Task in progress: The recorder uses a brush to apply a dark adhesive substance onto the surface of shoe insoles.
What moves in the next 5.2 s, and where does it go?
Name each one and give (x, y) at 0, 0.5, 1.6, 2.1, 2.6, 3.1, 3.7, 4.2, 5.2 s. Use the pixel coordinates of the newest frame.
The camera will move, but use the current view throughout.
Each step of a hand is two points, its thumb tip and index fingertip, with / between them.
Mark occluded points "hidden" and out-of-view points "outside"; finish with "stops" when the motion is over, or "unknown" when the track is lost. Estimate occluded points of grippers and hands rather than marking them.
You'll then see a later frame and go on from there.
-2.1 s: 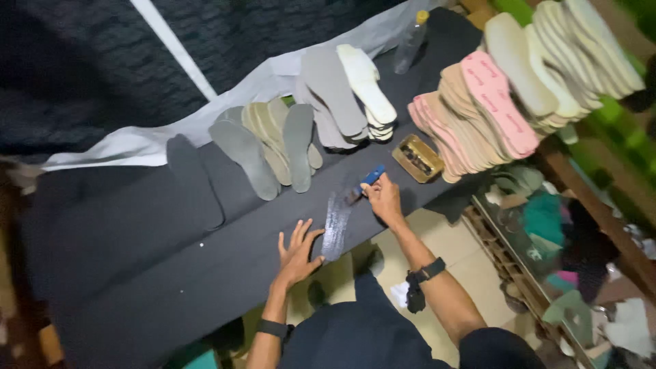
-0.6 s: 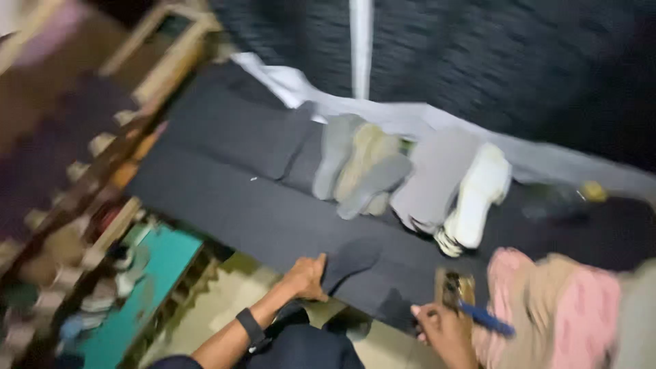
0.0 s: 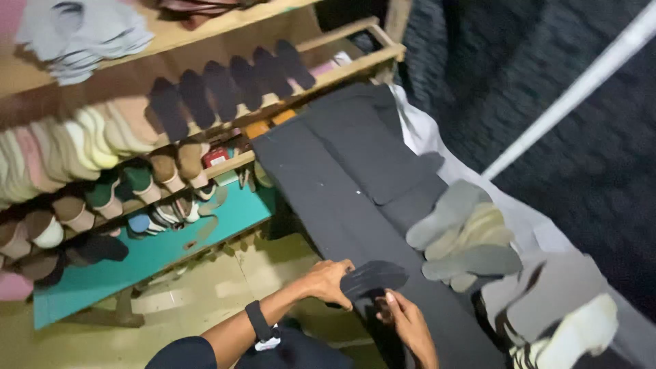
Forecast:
black insole: (369, 279) (302, 192) (317, 69) (308, 67) (313, 60) stops
black insole: (406, 179) (406, 179) (406, 179) (406, 179) (406, 179) (406, 179) (406, 179) (403, 184) (391, 193)
left hand: (348, 307)/(349, 269) (275, 235)/(267, 194) (266, 115)/(267, 102) (274, 130)/(278, 122) (271, 139)/(274, 133) (263, 180)/(270, 170) (307, 185)/(315, 175) (376, 188)/(374, 181) (352, 188)/(368, 185)
right hand: (386, 298)/(383, 295) (309, 203)/(312, 202) (322, 54)/(324, 50) (305, 41)/(304, 31) (311, 70)/(314, 72) (309, 168)/(313, 173) (361, 206)/(365, 213) (392, 189)/(404, 191) (383, 197)/(410, 200)

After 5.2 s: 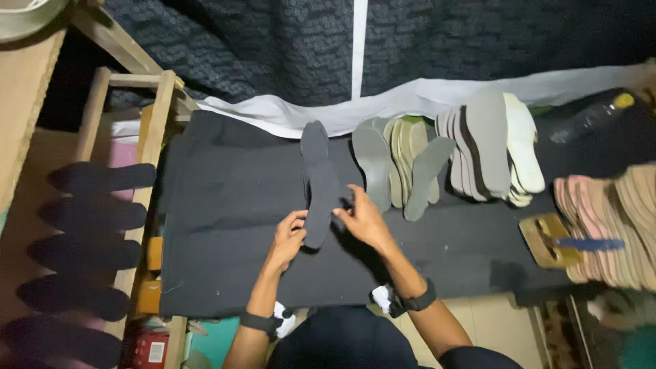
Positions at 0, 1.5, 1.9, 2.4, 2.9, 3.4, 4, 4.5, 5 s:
blue-handled glue brush: (584, 244) (584, 244) (595, 225) (621, 227) (612, 242) (538, 270) (509, 269) (457, 273) (477, 264)
black insole: (320, 186) (437, 260) stops
left hand: (304, 232)/(309, 213) (434, 287)/(415, 251) (429, 283)/(416, 258) (431, 284)/(419, 259) (435, 287)/(414, 256) (402, 278)/(369, 251) stops
right hand: (336, 212)/(351, 186) (553, 268)/(568, 256) (588, 226)/(596, 224) (614, 227)/(614, 220) (595, 237)/(608, 239) (538, 263)/(537, 261) (506, 262)/(505, 258) (451, 265)/(459, 263) (469, 258)/(484, 252)

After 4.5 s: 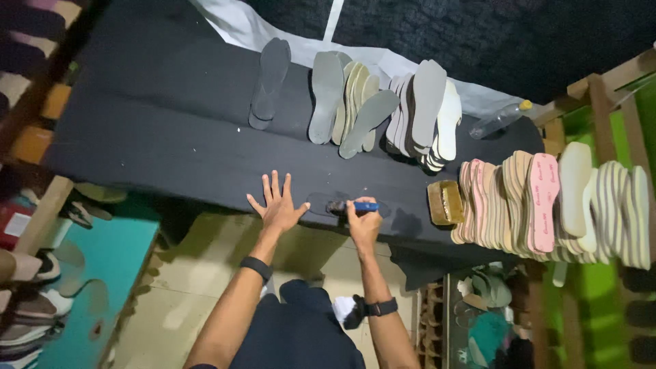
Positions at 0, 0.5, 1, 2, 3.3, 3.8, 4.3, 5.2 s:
blue-handled glue brush: (353, 207) (371, 205) (394, 202) (366, 198) (357, 206) (395, 214) (404, 216) (369, 210)
right hand: (350, 201)/(358, 203) (367, 201)/(380, 200) (392, 197)/(405, 198) (363, 193)/(374, 195) (354, 203)/(365, 203) (393, 208)/(403, 212) (400, 210)/(411, 214) (369, 206)/(380, 208)

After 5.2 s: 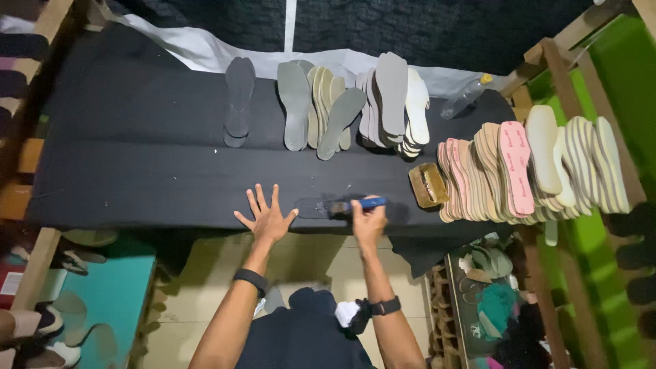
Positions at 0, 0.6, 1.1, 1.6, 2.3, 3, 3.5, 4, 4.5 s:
blue-handled glue brush: (358, 205) (377, 209) (387, 209) (375, 207) (392, 205) (395, 194) (405, 197) (465, 184) (480, 178)
right hand: (357, 201)/(368, 202) (373, 203)/(383, 204) (384, 205)/(393, 206) (372, 204)/(381, 202) (388, 203)/(397, 200) (391, 192)/(402, 194) (401, 196)/(410, 193) (462, 183)/(470, 186) (476, 176)/(483, 178)

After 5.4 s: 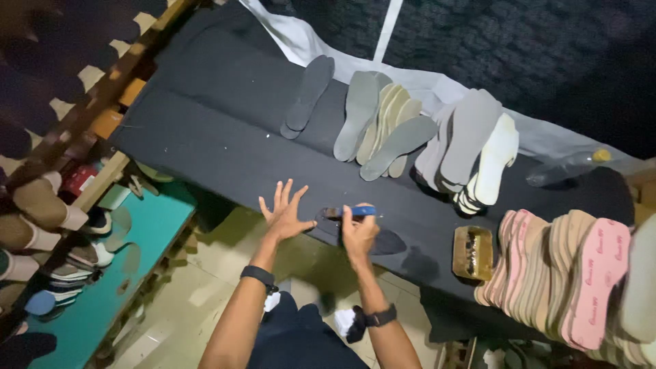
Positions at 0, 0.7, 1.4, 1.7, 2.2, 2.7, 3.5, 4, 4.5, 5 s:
blue-handled glue brush: (350, 212) (357, 219) (358, 219) (346, 215) (369, 230) (369, 227) (349, 226) (360, 236) (357, 225) (344, 219)
right hand: (346, 207)/(355, 209) (354, 214)/(363, 215) (355, 214)/(364, 218) (347, 210)/(357, 215) (369, 224)/(379, 230) (369, 220)/(380, 226) (350, 219)/(361, 225) (358, 230)/(370, 237) (354, 220)/(365, 223) (341, 217)/(351, 220)

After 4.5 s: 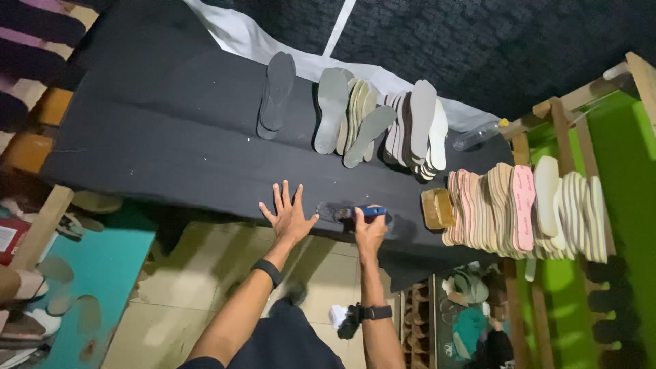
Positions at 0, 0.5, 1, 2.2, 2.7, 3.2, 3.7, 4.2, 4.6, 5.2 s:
blue-handled glue brush: (361, 212) (350, 209) (350, 216) (383, 231) (377, 231) (374, 228) (464, 230) (475, 214) (477, 212) hidden
black insole: (353, 214) (353, 214) (353, 214) (353, 214) (353, 214) (353, 214) (353, 214) (367, 227) (385, 229) (357, 225)
left hand: (316, 219)/(299, 187) (318, 220)/(300, 186) (314, 209)/(302, 189) (334, 214)/(303, 188) (334, 214)/(304, 188) (335, 216)/(304, 189) (334, 216)/(302, 188) (358, 218)/(349, 203) (380, 234)/(386, 206) (361, 242)/(355, 212)
right hand: (358, 208)/(368, 210) (348, 207)/(355, 209) (350, 210)/(359, 213) (380, 226)/(387, 229) (375, 228)/(385, 228) (374, 226)/(380, 228) (461, 226)/(468, 233) (472, 211)/(481, 213) (472, 213)/(496, 209) (419, 211)/(428, 204)

